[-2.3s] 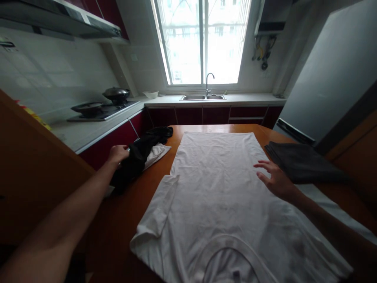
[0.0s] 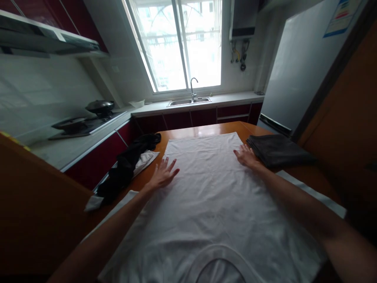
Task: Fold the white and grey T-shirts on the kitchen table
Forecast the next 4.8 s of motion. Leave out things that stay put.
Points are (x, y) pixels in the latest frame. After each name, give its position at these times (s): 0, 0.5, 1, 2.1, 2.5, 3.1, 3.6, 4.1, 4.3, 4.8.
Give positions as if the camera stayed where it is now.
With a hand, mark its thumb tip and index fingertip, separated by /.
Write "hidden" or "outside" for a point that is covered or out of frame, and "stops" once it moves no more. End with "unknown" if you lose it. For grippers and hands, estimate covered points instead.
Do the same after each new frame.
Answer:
white T-shirt: (210, 191) (209, 192) (209, 193) (207, 192) (206, 191) (209, 189) (208, 190) (214, 205) (213, 203) (210, 198)
left hand: (179, 167)/(175, 159) (185, 146)/(180, 142) (187, 142)/(182, 139) (184, 142)/(180, 140) (186, 142)/(182, 138) (202, 254)/(212, 228) outside/(215, 263) (101, 238)/(96, 227) (102, 243)/(94, 235) (96, 248)/(86, 242)
right hand: (233, 150)/(239, 146) (228, 137)/(234, 134) (223, 136)/(229, 131) (222, 136)/(226, 131) (219, 134)/(222, 129) (228, 236)/(218, 212) (226, 273)/(217, 236) (167, 235)/(164, 211) (160, 223)/(154, 206) (158, 224)/(154, 209)

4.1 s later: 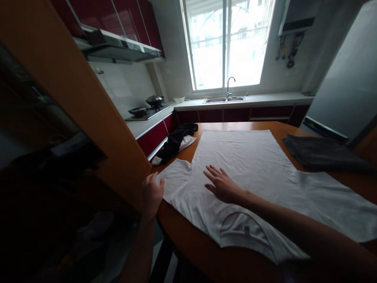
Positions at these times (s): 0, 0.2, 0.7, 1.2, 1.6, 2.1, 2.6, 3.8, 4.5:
white T-shirt: (243, 177) (242, 178) (240, 175) (240, 174) (240, 171) (241, 172) (238, 167) stops
left hand: (163, 178)/(160, 172) (162, 182)/(157, 177) (159, 184)/(153, 179) (156, 183)/(156, 177) (191, 183)/(193, 168) (187, 157)/(190, 155) (187, 161)/(191, 159) (179, 208)/(183, 208) (195, 188)/(199, 177)
right hand: (206, 185)/(203, 172) (199, 180)/(195, 170) (196, 181)/(193, 172) (196, 181)/(193, 172) (201, 164)/(197, 163) (204, 171)/(199, 160) (200, 167)/(198, 152) (210, 171)/(205, 160) (214, 176)/(207, 164)

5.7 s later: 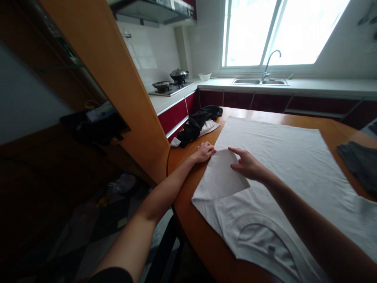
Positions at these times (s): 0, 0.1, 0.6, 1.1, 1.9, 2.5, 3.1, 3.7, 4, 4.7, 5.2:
left hand: (216, 151)/(213, 153) (217, 151)/(214, 151) (219, 169)/(219, 157) (219, 188)/(219, 169) (217, 168)/(216, 157) (213, 193)/(217, 175) (215, 171)/(218, 159) (215, 156)/(215, 149) (216, 160)/(217, 150) (210, 168)/(211, 154) (209, 188)/(212, 172)
right hand: (233, 165)/(227, 148) (235, 169)/(229, 153) (223, 166)/(223, 155) unknown

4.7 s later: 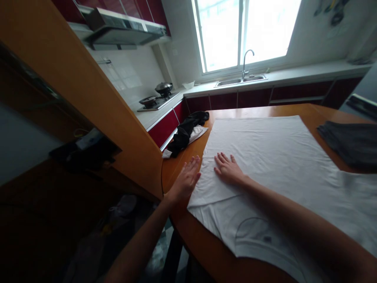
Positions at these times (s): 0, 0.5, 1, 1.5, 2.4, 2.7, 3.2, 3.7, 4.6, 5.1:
left hand: (201, 172)/(201, 159) (203, 193)/(205, 177) (198, 196)/(200, 180) (190, 206)/(193, 205) (187, 205)/(187, 207) (193, 193)/(199, 185) (200, 186)/(203, 170) (207, 187)/(208, 171) (208, 187)/(209, 172) unknown

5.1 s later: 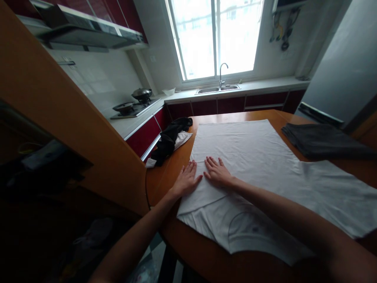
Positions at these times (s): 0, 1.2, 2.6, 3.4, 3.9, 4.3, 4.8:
white T-shirt: (240, 167) (237, 162) (237, 160) (235, 160) (238, 160) stops
right hand: (204, 173)/(205, 160) outside (318, 156)/(310, 156) (298, 161)/(292, 158) (311, 185)/(302, 170) (314, 225)/(321, 197) (338, 246)/(343, 216)

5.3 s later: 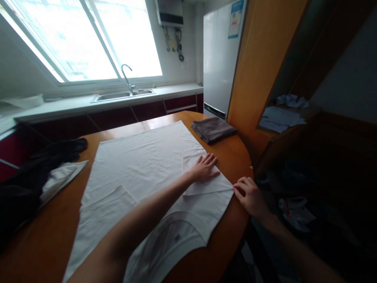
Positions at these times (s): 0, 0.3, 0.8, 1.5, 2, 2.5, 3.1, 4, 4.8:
left hand: (219, 172)/(218, 158) (214, 171)/(213, 154) (95, 190)/(99, 178) (89, 201)/(92, 192) (87, 204)/(91, 194) (107, 208)/(108, 194) (109, 207)/(105, 194) (104, 206)/(98, 195) (107, 205)/(100, 194)
right hand: (235, 188)/(233, 190) (230, 184)/(227, 180) (215, 161)/(210, 162) (203, 155)/(202, 146) (193, 158)/(195, 148) (197, 155)/(199, 146) stops

